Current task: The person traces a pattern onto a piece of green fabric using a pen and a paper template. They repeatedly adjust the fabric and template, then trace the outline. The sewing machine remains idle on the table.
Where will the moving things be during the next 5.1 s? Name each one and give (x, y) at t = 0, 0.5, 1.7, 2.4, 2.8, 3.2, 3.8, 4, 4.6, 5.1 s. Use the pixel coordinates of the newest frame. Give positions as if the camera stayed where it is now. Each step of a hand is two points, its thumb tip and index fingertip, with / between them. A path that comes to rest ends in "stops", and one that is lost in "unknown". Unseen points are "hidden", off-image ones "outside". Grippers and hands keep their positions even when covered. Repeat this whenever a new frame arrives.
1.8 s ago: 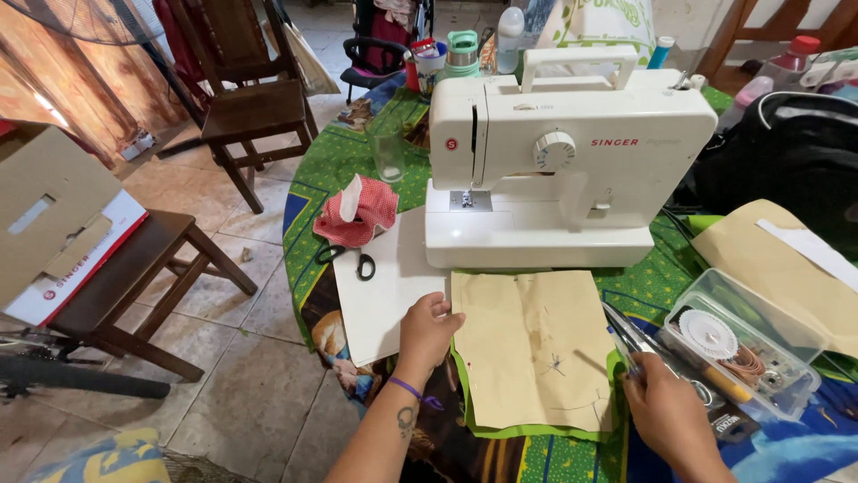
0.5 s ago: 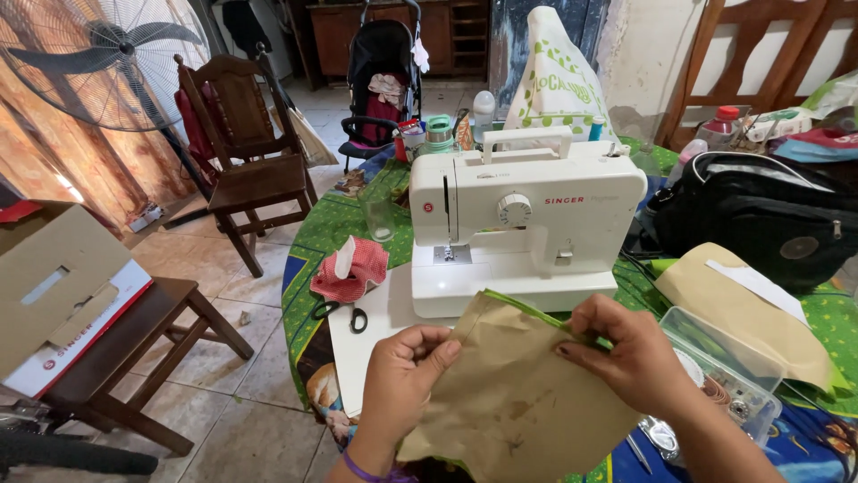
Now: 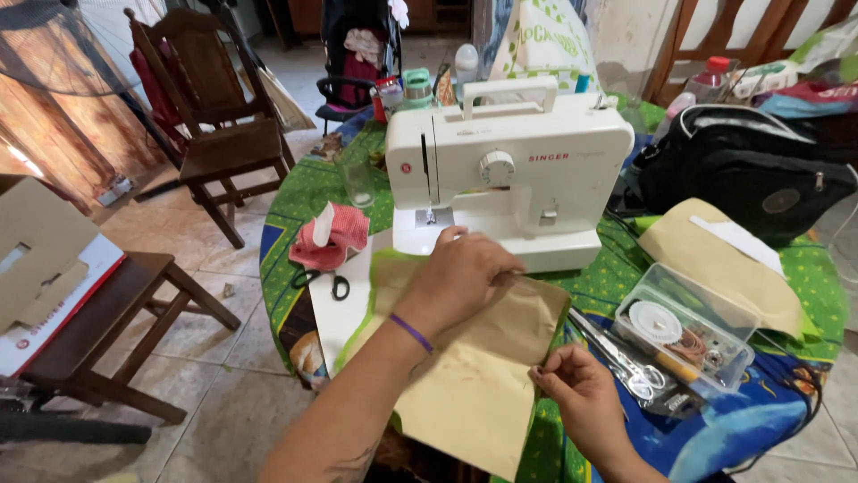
tan paper template: (469, 362) (466, 394) (465, 374) stops
lime green fabric piece: (359, 335) (473, 308) (494, 320) (471, 329) stops
left hand: (504, 277)/(521, 267) (427, 342)/(427, 324) outside/(522, 444) outside/(531, 442) outside/(532, 443) stops
right hand: (535, 373)/(550, 373) (545, 424)/(545, 411) (559, 431)/(563, 400) (557, 432)/(550, 395) (557, 425)/(553, 385) (550, 411)/(543, 372) (545, 403)/(537, 360) (544, 395)/(535, 358) stops

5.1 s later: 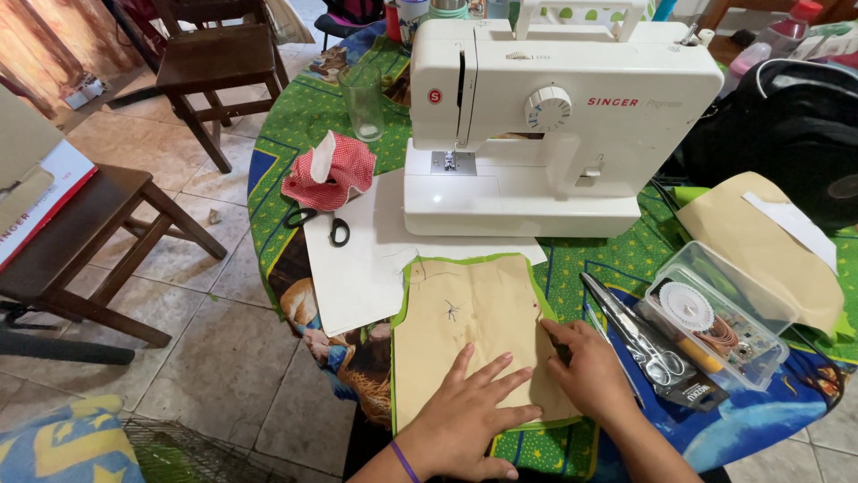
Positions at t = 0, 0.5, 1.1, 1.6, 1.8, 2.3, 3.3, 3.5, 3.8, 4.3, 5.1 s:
left hand: (513, 476)/(541, 412) (514, 476)/(540, 413) (513, 476)/(538, 412) (512, 473)/(539, 410) (512, 474)/(538, 410) (513, 473)/(538, 411) (557, 469)/(560, 367) (556, 445)/(554, 350) (551, 414)/(547, 326) (553, 405)/(543, 324) (545, 395)/(534, 333)
right hand: (553, 357)/(546, 319) (549, 362)/(543, 316) (562, 391)/(552, 348) (566, 404)/(563, 369) (565, 404)/(559, 369) (568, 402)/(555, 374) (535, 426)/(552, 383) (543, 425)/(551, 382) (533, 435)/(549, 389) (528, 423)/(550, 373) (516, 391)/(538, 333)

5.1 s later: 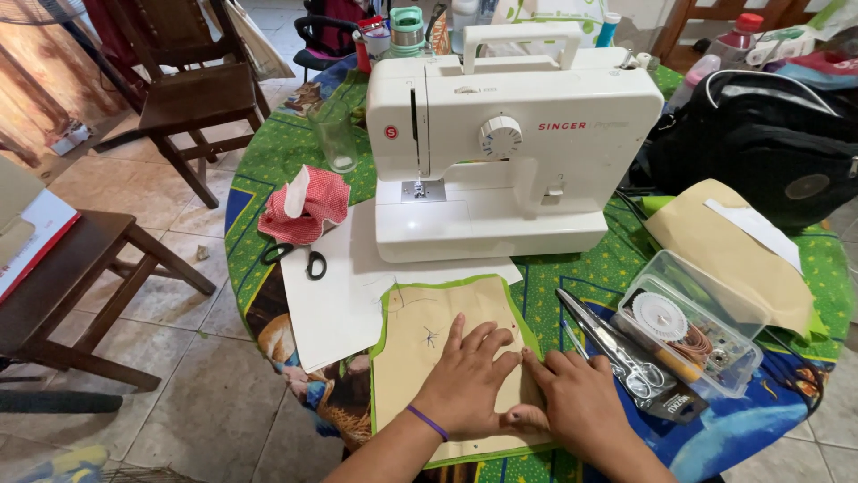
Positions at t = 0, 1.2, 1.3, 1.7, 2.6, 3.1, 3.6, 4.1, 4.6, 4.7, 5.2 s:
tan paper template: (453, 362) (456, 371) (457, 372) (462, 372) (430, 366) (432, 364) (431, 364) (435, 365) (444, 363) (444, 363) (486, 368)
lime green fabric piece: (528, 338) (528, 338) (528, 338) (527, 332) (513, 368) (507, 337) (512, 339) (512, 339) (518, 337) (521, 339) (456, 323)
clear ballpoint pen with blue end: (578, 345) (578, 345) (578, 345) (578, 345) (578, 345) (584, 345) (577, 365) (523, 401) (529, 400) (532, 400) (548, 401)
left hand: (531, 419)/(518, 355) (537, 440)/(532, 350) (536, 436)/(528, 344) (431, 377)/(400, 334) (528, 409)/(508, 354) (531, 425)/(514, 360) (507, 389)/(500, 350) (472, 372)/(465, 334) (390, 346)/(369, 313) (403, 344)/(378, 303) (476, 348)/(480, 311)
right hand: (506, 415)/(525, 354) (585, 381)/(587, 358) (560, 382)/(558, 354) (524, 390)/(527, 354) (552, 395)/(547, 380) (592, 378)/(617, 376) (565, 368)/(564, 363) (513, 395)/(505, 375) (512, 400)/(505, 380) (512, 402)/(504, 376) (507, 405)/(502, 376)

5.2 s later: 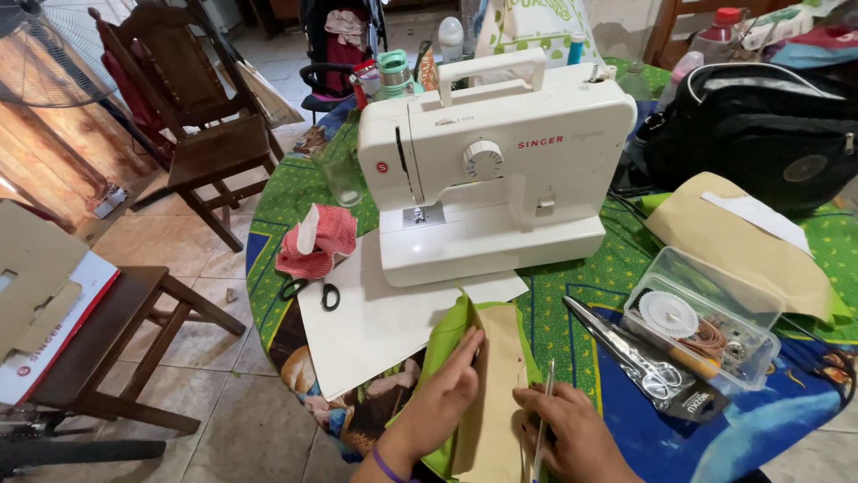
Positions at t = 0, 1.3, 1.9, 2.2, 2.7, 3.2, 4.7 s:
tan paper template: (493, 389) (504, 390) (469, 386) (470, 386) (472, 375) (455, 371) (449, 363)
lime green fabric piece: (448, 349) (471, 392) (443, 301) (429, 297) (425, 291) (415, 348) (415, 348)
clear ballpoint pen with blue end: (543, 420) (579, 402) (488, 396) (462, 293) (485, 269) (542, 302) (494, 405)
left hand: (470, 372)/(481, 333) (487, 342)/(479, 305) (451, 316)/(455, 307) (444, 318)/(428, 321) (444, 319)/(448, 308) (418, 369)/(400, 321) (404, 418)/(372, 364)
right hand: (523, 425)/(515, 396) (528, 422)/(550, 408) (475, 402)/(475, 388) (458, 304)/(478, 304) (490, 281)/(509, 280) (552, 321)/(565, 316) (510, 425)/(511, 418)

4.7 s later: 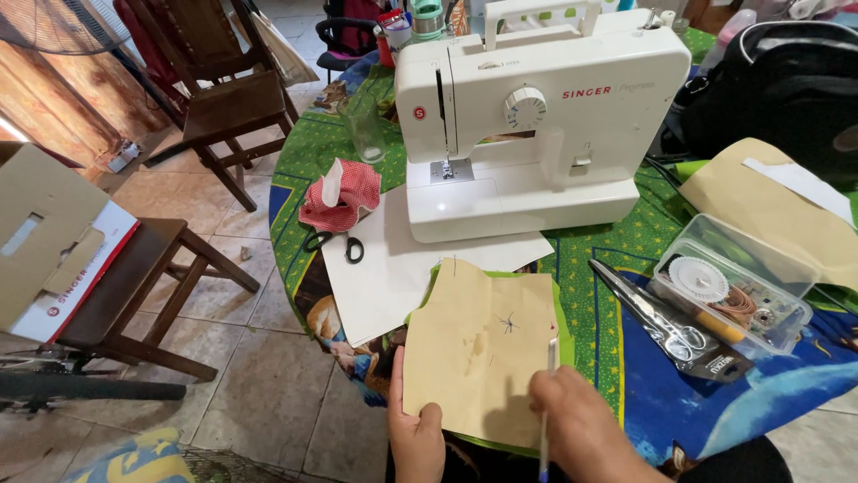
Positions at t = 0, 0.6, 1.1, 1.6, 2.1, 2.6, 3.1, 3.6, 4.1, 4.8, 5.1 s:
tan paper template: (480, 352) (515, 364) (523, 360) (490, 364) (517, 363) (517, 363) (526, 369) (526, 371) (483, 369) (502, 362) (511, 363)
clear ballpoint pen with blue end: (548, 409) (569, 398) (571, 398) (567, 398) (568, 400) (570, 390) (592, 371) (589, 345) (513, 391) (515, 397) (529, 386)
left hand: (432, 405)/(399, 347) (499, 423)/(511, 375) (546, 445)/(554, 392) (435, 420)/(434, 354) (530, 432)/(533, 402) (530, 425)/(536, 394) (530, 462)/(537, 399) (543, 475)/(505, 368) (442, 415)/(408, 362) (489, 434)/(508, 389) (502, 438)/(523, 399)
right hand: (538, 416)/(541, 410) (542, 393)/(542, 364) (556, 396)/(553, 373) (532, 410)/(540, 371) (545, 405)/(560, 400) (553, 401)/(565, 392) (575, 368)/(584, 369) (556, 338)/(568, 348) (507, 395)/(487, 351) (511, 390)/(505, 391) (527, 387)/(528, 384)

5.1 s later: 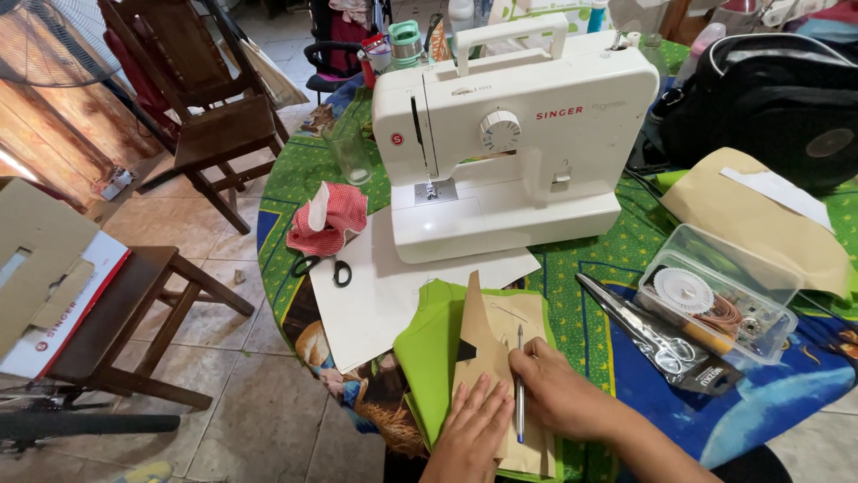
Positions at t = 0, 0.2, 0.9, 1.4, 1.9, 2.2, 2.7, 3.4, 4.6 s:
clear ballpoint pen with blue end: (520, 384) (549, 356) (548, 354) (551, 351) (555, 343) (564, 341) (568, 344) (563, 345) (547, 350)
left hand: (495, 436)/(513, 397) (508, 441)/(519, 399) (544, 450)/(548, 406) (524, 425)/(536, 384) (530, 434)/(542, 388) (535, 431)/(544, 387) (545, 434)/(547, 393) (541, 444)/(545, 403) (534, 442)/(533, 443)
right hand: (518, 385)/(519, 382) (533, 357)/(545, 358) (546, 355)/(544, 350) (542, 354)/(548, 345) (532, 362)/(549, 342) (531, 365)/(554, 333) (537, 358)/(563, 344) (540, 356)/(559, 348) (524, 358)/(548, 347)

